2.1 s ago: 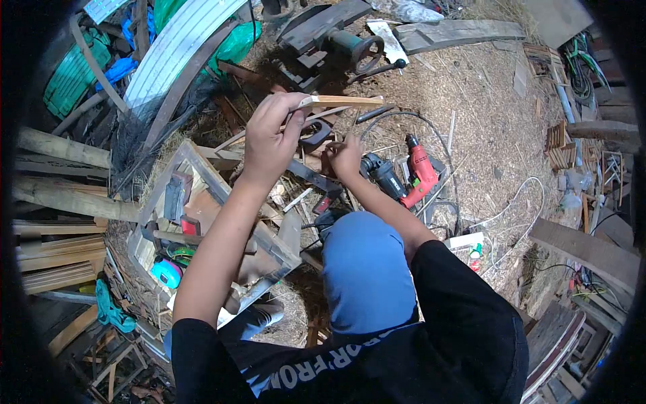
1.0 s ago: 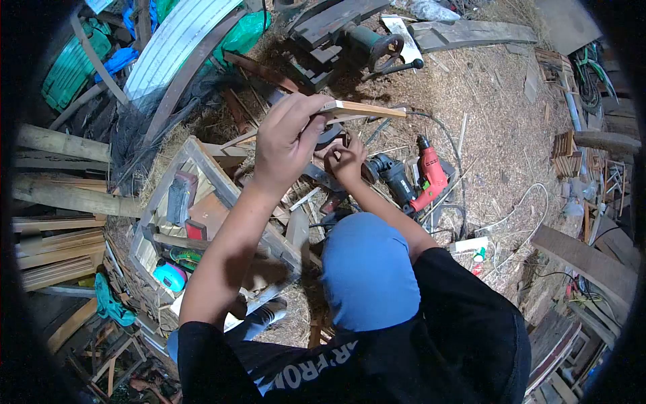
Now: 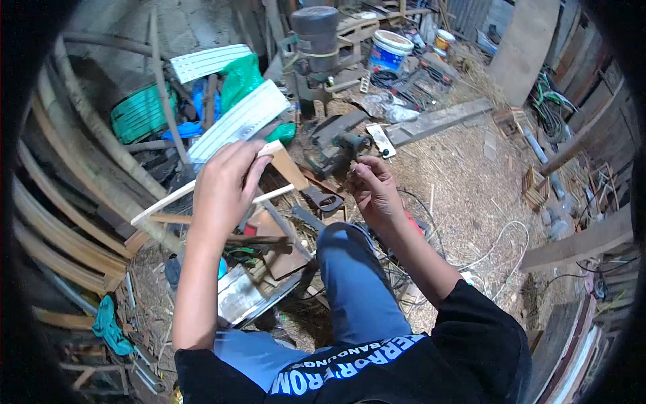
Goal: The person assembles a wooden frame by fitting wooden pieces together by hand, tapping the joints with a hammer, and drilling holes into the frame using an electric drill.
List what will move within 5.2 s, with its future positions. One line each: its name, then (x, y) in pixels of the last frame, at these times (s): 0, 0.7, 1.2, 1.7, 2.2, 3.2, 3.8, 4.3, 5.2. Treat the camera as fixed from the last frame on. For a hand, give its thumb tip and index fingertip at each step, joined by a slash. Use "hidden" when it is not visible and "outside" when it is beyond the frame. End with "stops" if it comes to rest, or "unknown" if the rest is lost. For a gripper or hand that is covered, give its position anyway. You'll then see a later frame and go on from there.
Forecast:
light wooden frame: (247, 182) (146, 340) (155, 346) (150, 338) stops
wooden-handled hammer: (254, 240) (254, 240) (254, 240) (254, 240) (254, 240) (254, 240) (254, 240) (254, 240) (227, 239)
left hand: (264, 160)/(258, 149) (169, 309)/(163, 302) (177, 315)/(172, 314) (175, 311)/(170, 309) (176, 306)/(172, 303) (177, 305)/(174, 300) (176, 305)/(173, 299) (176, 304)/(172, 301) (168, 305)/(167, 301)
right hand: (361, 169)/(362, 161) (174, 287)/(172, 280) (173, 303)/(172, 296) (174, 298)/(173, 294) (177, 298)/(175, 294) (175, 296)/(174, 290) (177, 295)/(174, 290) (192, 261)/(194, 257) (244, 245)/(244, 236)

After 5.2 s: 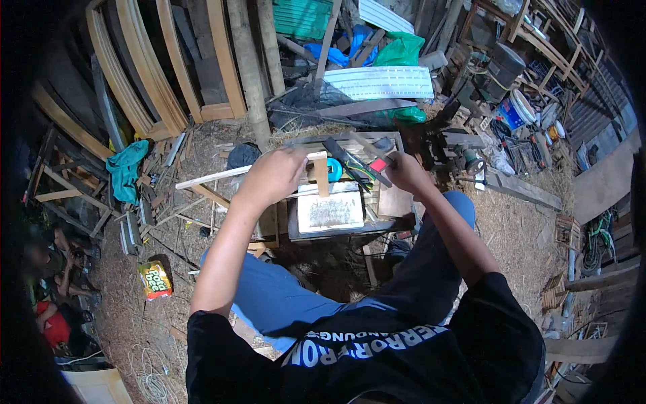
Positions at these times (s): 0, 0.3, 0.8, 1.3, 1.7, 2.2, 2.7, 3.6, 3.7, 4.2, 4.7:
wooden-handled hammer: (371, 154) (371, 137) (368, 164) (366, 168) (367, 153) (366, 134) (365, 131) (368, 152) (368, 141) (363, 144) (379, 129)
left hand: (306, 161)/(301, 159) (303, 163)/(297, 161) (304, 165)/(295, 164) (302, 165)/(293, 164) (303, 165)/(292, 165) (303, 164)/(293, 163) (304, 164)/(293, 164) (302, 165)/(293, 163) (301, 164)/(292, 163) (296, 168)/(289, 167) (295, 161)/(285, 162)
right hand: (388, 166)/(389, 160) (398, 165)/(390, 165) (405, 194)/(407, 219) (401, 194)/(412, 218) (400, 185)/(410, 210) (404, 174)/(410, 199) (399, 179)/(404, 204) (402, 178)/(409, 204) (402, 181)/(406, 203) (399, 180)/(407, 205) (399, 154)/(405, 178)

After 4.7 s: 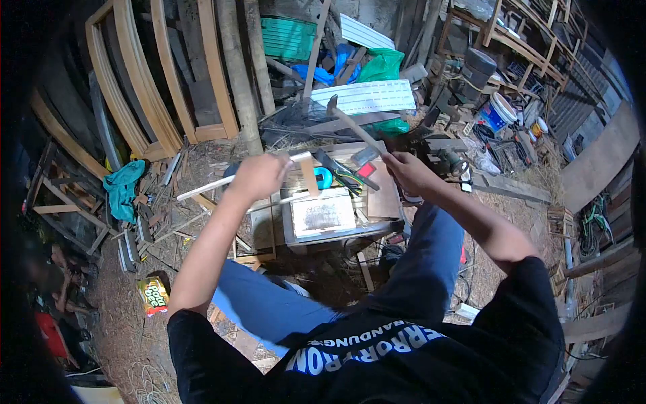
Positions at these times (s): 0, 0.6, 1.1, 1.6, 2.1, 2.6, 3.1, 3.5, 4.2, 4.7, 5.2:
light wooden frame: (252, 190) (289, 159) (307, 155) (309, 168) (315, 179) (321, 178) (329, 176) (331, 176) (329, 177) stops
wooden-handled hammer: (361, 132) (370, 174) (366, 161) stops
left hand: (290, 165)/(281, 167) (237, 130)/(246, 144) (232, 138)/(247, 141) (241, 139)/(244, 138) (262, 145)/(253, 128) (316, 156)/(333, 130) (323, 151)/(342, 129) stops
right hand: (381, 153)/(389, 175) (362, 150)/(355, 145) (374, 114)/(363, 105) (358, 131)/(352, 122) (351, 142)/(349, 131) (352, 143)/(356, 126) (359, 145)/(363, 133) (364, 143)/(367, 136) (366, 145)/(372, 135) (367, 147)/(373, 145) (362, 149)/(371, 144)

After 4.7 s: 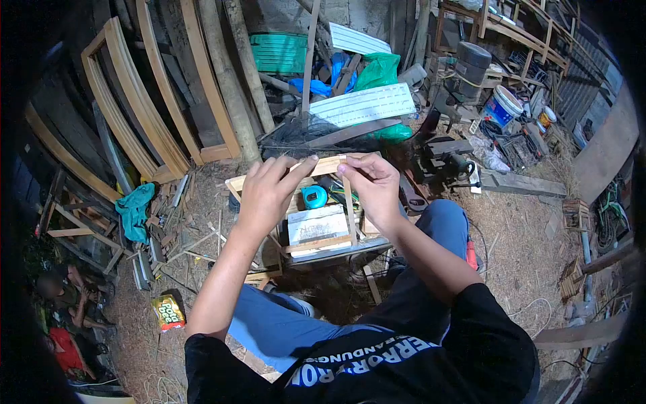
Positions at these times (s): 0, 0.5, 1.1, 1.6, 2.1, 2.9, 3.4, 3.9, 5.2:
light wooden frame: (300, 205) (298, 205) (283, 191) (353, 191) (346, 199) (340, 199) stops
left hand: (294, 181)/(315, 158) (294, 181)/(313, 157) (274, 162)/(285, 130) (298, 193)/(295, 172) (296, 208)/(292, 198) (288, 208)/(286, 203) (289, 209)/(288, 206) (291, 209)/(290, 208) (292, 214)/(289, 211)
right hand: (342, 169)/(347, 166) (336, 171)/(346, 166) (322, 137)/(326, 129) (304, 159)/(303, 155) (297, 192)/(293, 188) (299, 203)/(295, 199) (307, 201)/(302, 197) (304, 202)/(306, 198) (302, 208)/(307, 206)

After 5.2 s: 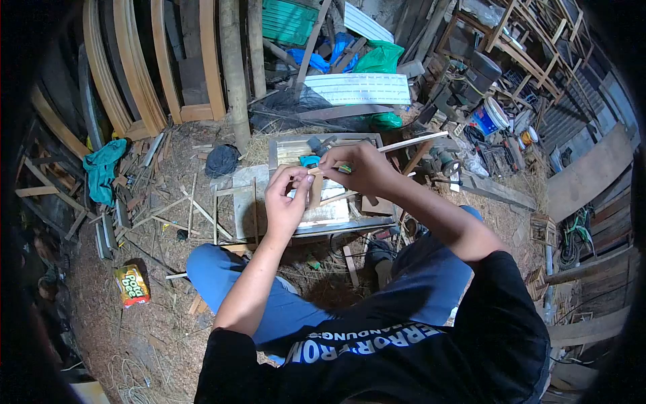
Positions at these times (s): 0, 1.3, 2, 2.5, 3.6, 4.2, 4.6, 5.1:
light wooden frame: (368, 174) (378, 182) (382, 184) stops
left hand: (309, 179)/(307, 175) (312, 178)/(310, 173) (315, 176)/(313, 171) (320, 178)/(317, 174) stops
right hand: (325, 173)/(331, 172) (330, 176)/(331, 172) (337, 178)/(340, 171) stops

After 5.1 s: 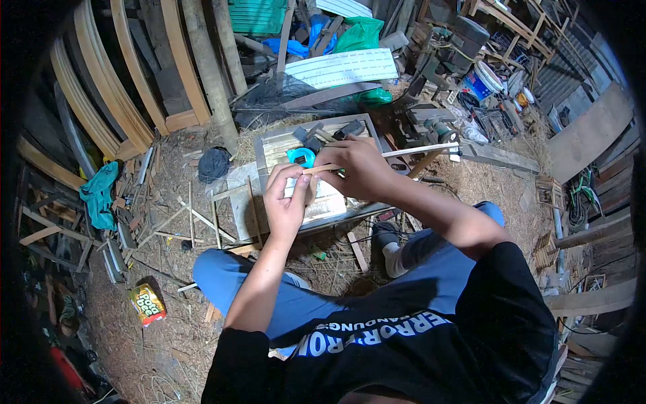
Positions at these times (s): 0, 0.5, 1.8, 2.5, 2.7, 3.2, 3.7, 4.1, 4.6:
light wooden frame: (376, 172) (377, 171) (472, 155) (463, 180) (464, 173) (469, 132) (389, 113) (329, 153) (327, 160)
red electric drill: hidden hidden (477, 213) (446, 226) (455, 222) (497, 192) (516, 124) (473, 66) (432, 61)
left hand: (307, 176)/(303, 173) (306, 176)/(302, 173) (451, 122)/(448, 123) (452, 150)/(450, 150) (451, 143)/(448, 143) (446, 103)/(444, 104) (320, 93)/(317, 93) (242, 155)/(240, 153) (252, 162)/(253, 162)
right hand: (322, 178)/(322, 170) (322, 178)/(322, 168) (491, 196)/(489, 197) (442, 228)/(444, 230) (452, 220)/(455, 221) (489, 200)/(496, 195) (514, 156)/(525, 128) (491, 110)/(484, 66) (472, 105)/(453, 59)

